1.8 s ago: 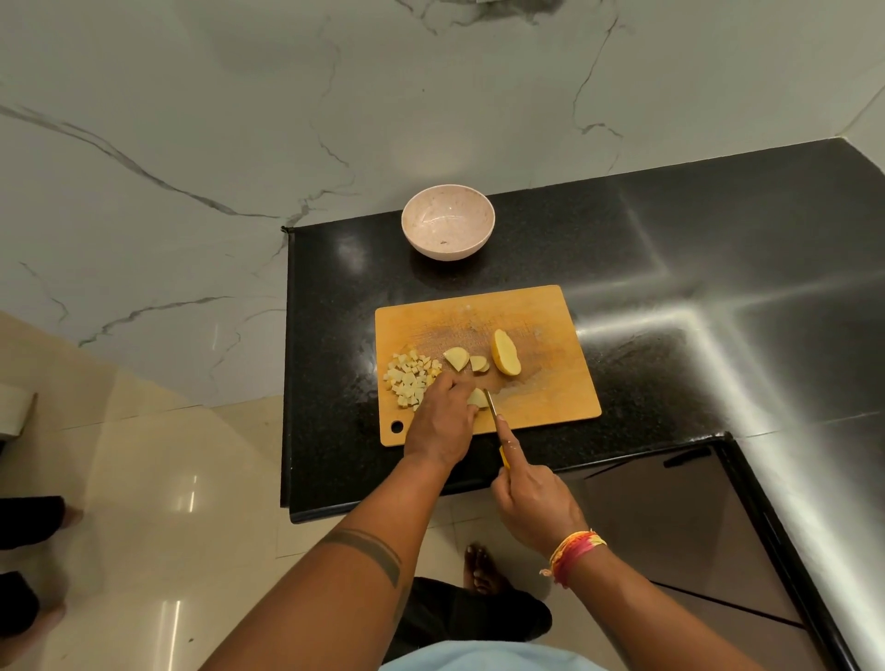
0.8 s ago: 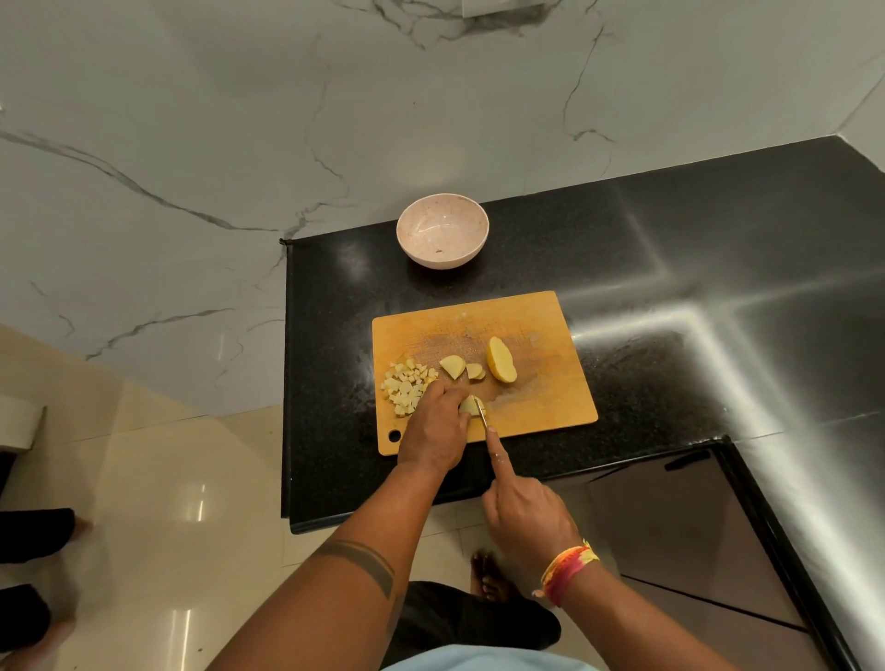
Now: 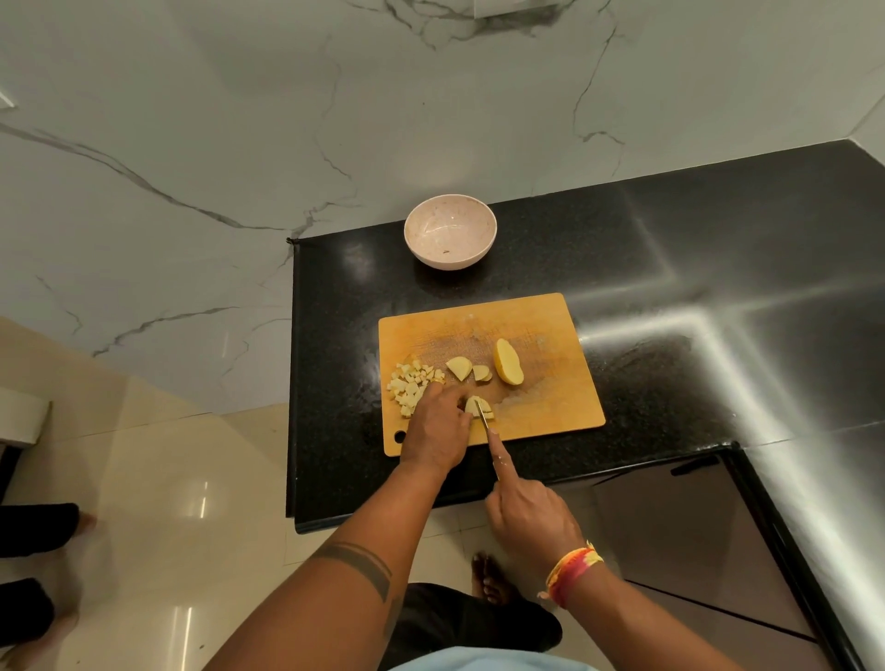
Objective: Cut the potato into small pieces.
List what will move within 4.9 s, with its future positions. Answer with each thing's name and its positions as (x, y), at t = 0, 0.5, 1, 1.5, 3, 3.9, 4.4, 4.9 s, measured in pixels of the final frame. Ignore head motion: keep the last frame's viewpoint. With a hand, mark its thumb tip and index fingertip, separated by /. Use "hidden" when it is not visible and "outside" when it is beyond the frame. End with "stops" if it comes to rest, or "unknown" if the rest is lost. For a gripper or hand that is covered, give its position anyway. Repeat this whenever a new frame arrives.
small knife with yellow handle: (488, 433) (484, 432) (494, 426) (471, 401) (529, 406) (512, 426) (510, 420) (506, 418)
potato piece: (478, 407) (481, 407) (475, 406) (454, 404) hidden hidden hidden hidden
potato piece: (459, 367) (459, 367) (459, 367) (459, 367) (493, 399) stops
left hand: (467, 408)/(470, 382) (470, 402)/(473, 385) (457, 398)/(465, 386) (441, 388)/(449, 380) (495, 413)/(495, 389) (483, 407)/(489, 382) stops
right hand: (494, 489)/(499, 424) (492, 489)/(496, 423) (489, 487)/(503, 424) (472, 459)/(481, 396) (548, 449)/(531, 391) (524, 469)/(517, 412) (522, 468)/(516, 408) (514, 470)/(513, 409)

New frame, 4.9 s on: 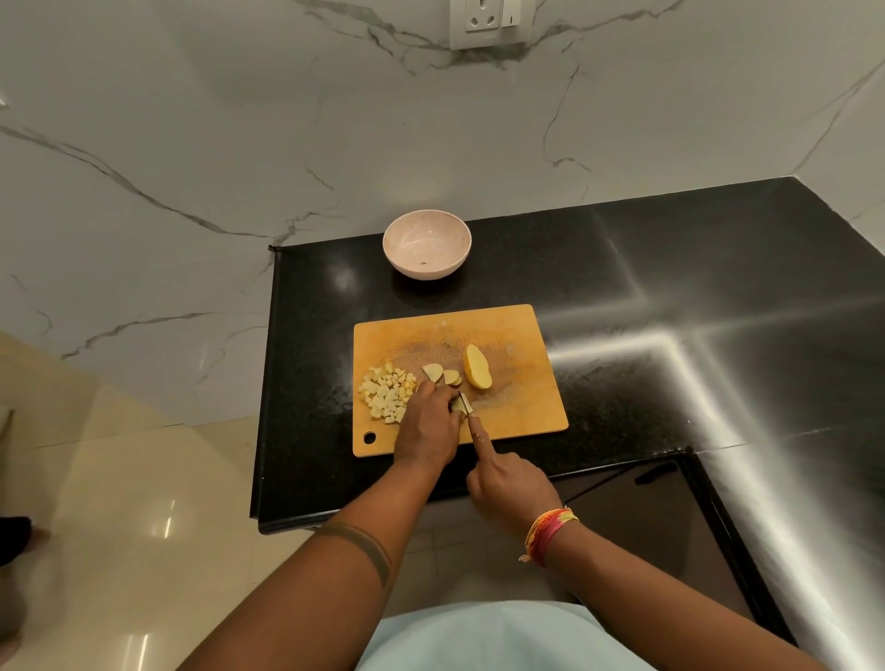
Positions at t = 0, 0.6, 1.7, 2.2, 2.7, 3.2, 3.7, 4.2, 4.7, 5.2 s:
small knife with yellow handle: (472, 418) (471, 410) (483, 437) (473, 423) (472, 425) (467, 420) (474, 437) (500, 417) (493, 426) (476, 413)
right hand: (478, 468)/(479, 410) (481, 462)/(479, 403) (498, 496)/(495, 433) (485, 474)/(483, 415) (487, 480)/(484, 420) (481, 471)/(477, 413) (493, 493)/(488, 431) (509, 462)/(505, 406) (500, 475)/(500, 415) (486, 467)/(484, 408)

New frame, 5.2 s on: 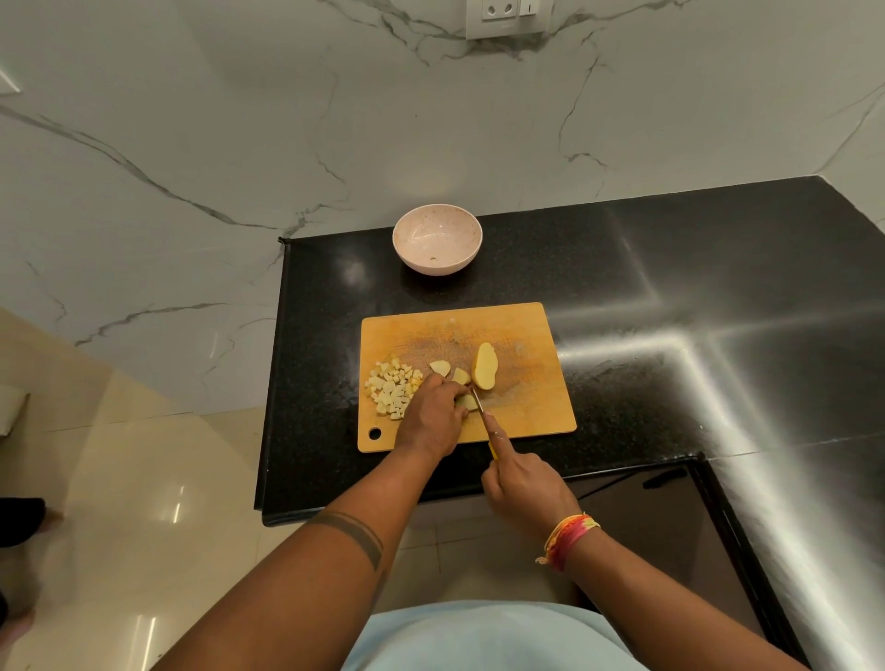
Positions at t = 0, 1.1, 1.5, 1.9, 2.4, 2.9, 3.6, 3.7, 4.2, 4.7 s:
small knife with yellow handle: (483, 412) (471, 414) (475, 424) (495, 425) (447, 402) (464, 381) (493, 416) (494, 418) (482, 416) (488, 434)
potato piece: (469, 401) (468, 404) (469, 404) (467, 404) (439, 396) hidden hidden hidden hidden hidden
potato piece: (440, 367) (440, 367) (440, 367) (440, 367) (440, 367) (445, 366) (472, 406) stops
left hand: (462, 403)/(462, 387) (454, 404)/(455, 388) (460, 397)/(456, 387) (455, 404)/(455, 386) (435, 397)/(431, 389) (446, 361)/(440, 348) (476, 412)/(479, 390) (475, 413)/(478, 390) (471, 410)/(470, 392) (472, 408)/(469, 393)
right hand: (491, 467)/(491, 407) (482, 468)/(483, 409) (485, 483)/(484, 421) (495, 479)/(503, 418) (454, 457)/(457, 397) (468, 432)/(472, 379) (500, 465)/(502, 404) (502, 469)/(504, 408) (490, 469)/(493, 409) (499, 500)/(504, 433)

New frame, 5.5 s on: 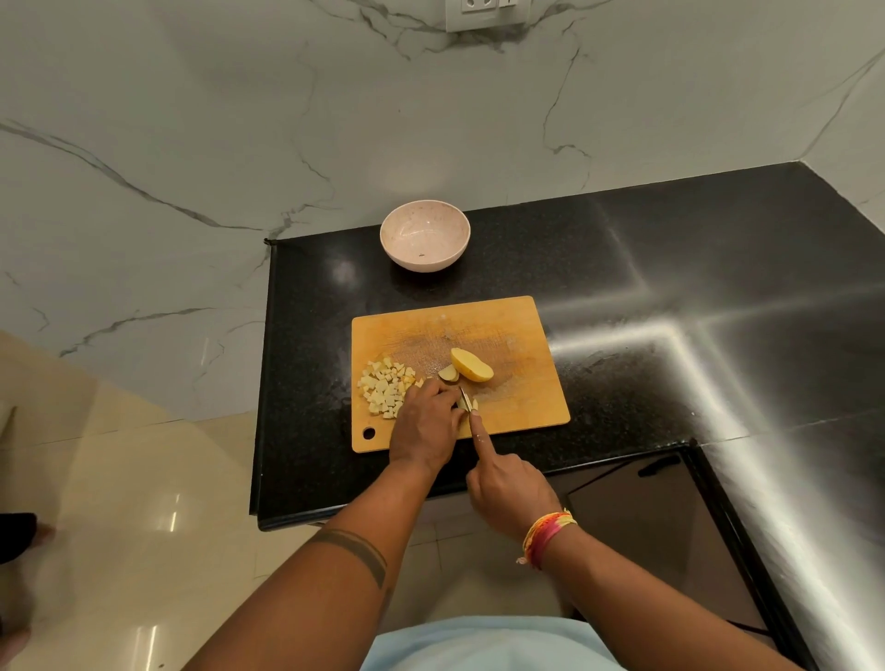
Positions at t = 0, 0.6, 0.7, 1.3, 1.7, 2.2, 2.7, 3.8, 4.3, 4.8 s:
small knife with yellow handle: (472, 412) (473, 417) (466, 412) (475, 424) (498, 430) (503, 429) (496, 425) (493, 417) (489, 424) (480, 417)
right hand: (478, 468)/(481, 408) (481, 474)/(482, 411) (476, 468)/(476, 407) (488, 486)/(488, 422) (508, 483)/(508, 418) (510, 477)/(512, 418) (502, 472)/(503, 415) (500, 463)/(500, 407) (497, 469)/(496, 410) (486, 470)/(488, 410)

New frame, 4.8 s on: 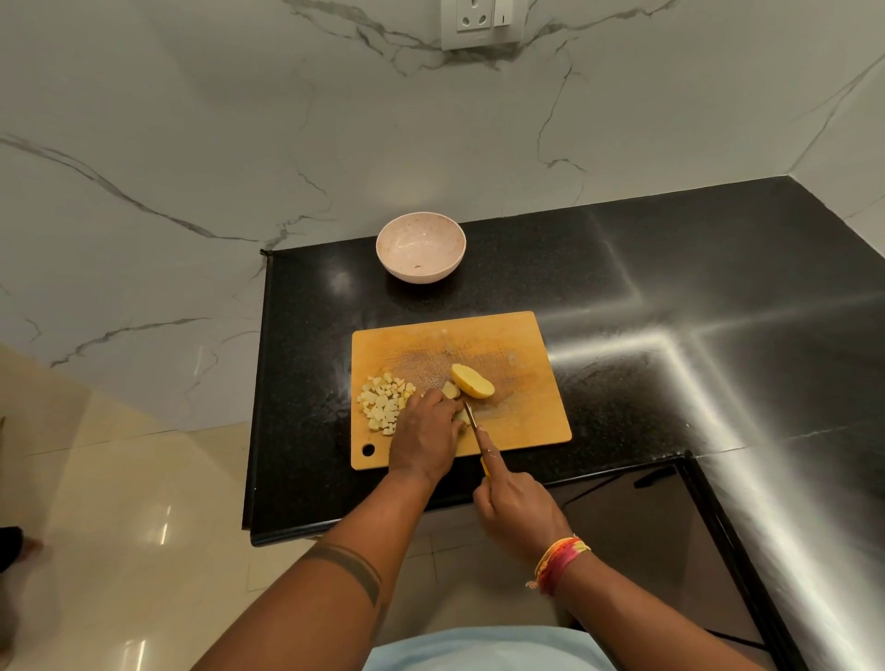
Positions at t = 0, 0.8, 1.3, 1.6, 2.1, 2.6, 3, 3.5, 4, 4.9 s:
small knife with yellow handle: (476, 430) (479, 440) (470, 437) (485, 440) (451, 432) (468, 401) (475, 394) (475, 402) (480, 423) (495, 434)
small potato end piece: (451, 390) (451, 390) (451, 390) (451, 390) (451, 390) (452, 389) (453, 384) (455, 378) (466, 413) (466, 419)
left hand: (461, 417)/(459, 401) (458, 425)/(453, 403) (456, 417)/(449, 407) (453, 416)/(446, 403) (437, 417)/(433, 405) (446, 393)/(442, 380) (447, 380)/(446, 382) (446, 374)/(454, 363) (453, 404)/(467, 396) (468, 424)/(466, 408)
right hand: (482, 484)/(484, 423) (488, 499)/(490, 432) (484, 499)/(483, 433) (500, 497)/(501, 432) (454, 487)/(460, 426) (479, 456)/(479, 394) (485, 450)/(486, 389) (481, 457)/(484, 396) (486, 477)/(490, 417) (497, 489)/(504, 428)

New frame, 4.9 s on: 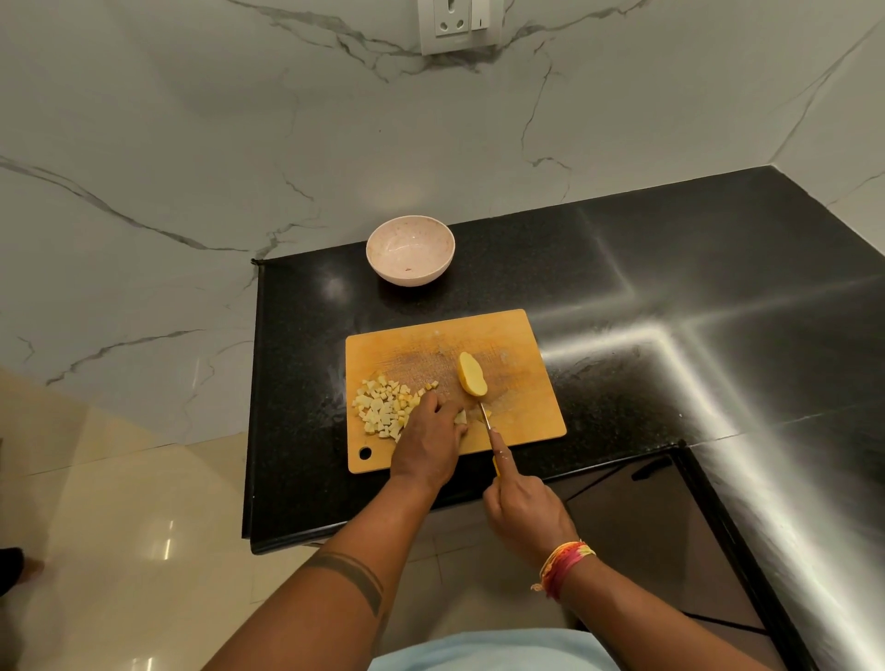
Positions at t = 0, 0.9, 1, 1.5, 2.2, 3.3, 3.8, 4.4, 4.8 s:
small knife with yellow handle: (489, 432) (468, 431) (469, 432) (473, 441) (464, 431) (481, 435) (473, 430) (460, 420) (472, 441)
left hand: (463, 422)/(461, 407) (455, 416)/(455, 421) (455, 416)/(455, 421) (454, 416)/(454, 414) (447, 413)/(450, 413) stops
right hand: (493, 485)/(499, 425) (475, 490)/(481, 428) (476, 492)/(483, 429) (484, 503)/(487, 436) (474, 486)/(474, 424) (492, 490)/(491, 427) (481, 479)/(480, 420) (472, 475)/(469, 416) (489, 503)/(486, 436)

